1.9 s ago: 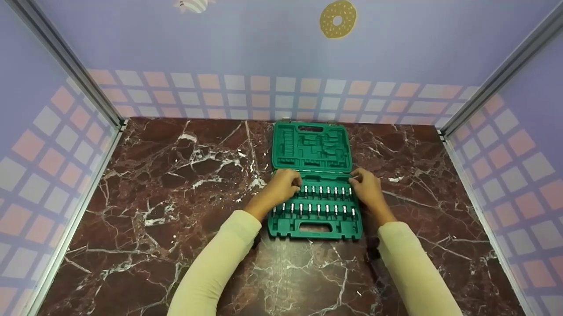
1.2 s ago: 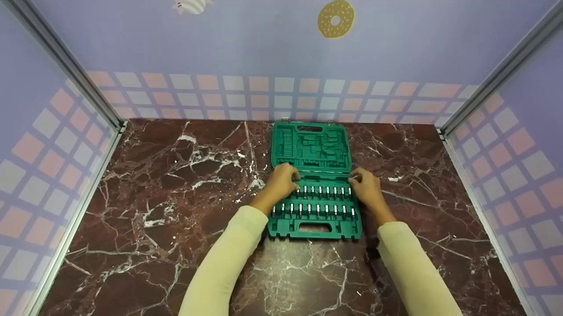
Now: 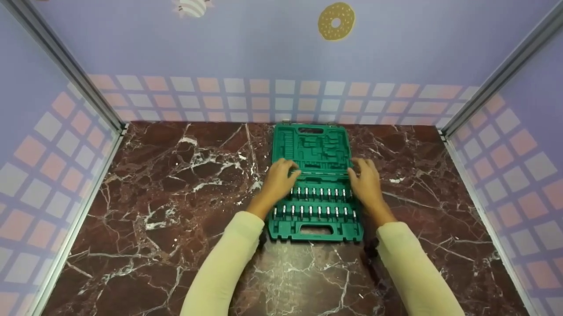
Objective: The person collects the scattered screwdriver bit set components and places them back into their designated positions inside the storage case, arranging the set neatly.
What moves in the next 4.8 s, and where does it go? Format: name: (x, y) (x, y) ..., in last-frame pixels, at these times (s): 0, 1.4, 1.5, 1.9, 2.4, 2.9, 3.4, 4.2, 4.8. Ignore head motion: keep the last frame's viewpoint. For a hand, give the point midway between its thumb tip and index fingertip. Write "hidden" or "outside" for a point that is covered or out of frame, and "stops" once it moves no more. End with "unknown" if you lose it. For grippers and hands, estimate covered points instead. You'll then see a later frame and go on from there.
left hand: (296, 166) (273, 153) (273, 152) (273, 149) (272, 138) (273, 138) (272, 143) (268, 151) (267, 161)
right hand: (346, 160) (349, 156) (349, 155) (352, 153) (356, 140) (366, 138) (366, 146) (363, 158) (361, 165)

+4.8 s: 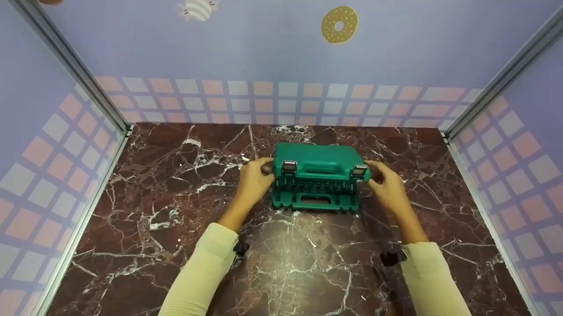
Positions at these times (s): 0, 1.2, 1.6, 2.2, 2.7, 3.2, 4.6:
left hand: (270, 163) (275, 189) (274, 191) (276, 190) (278, 192) (277, 193) (284, 192)
right hand: (363, 167) (350, 192) (349, 192) (350, 193) (349, 196) (349, 195) (342, 195)

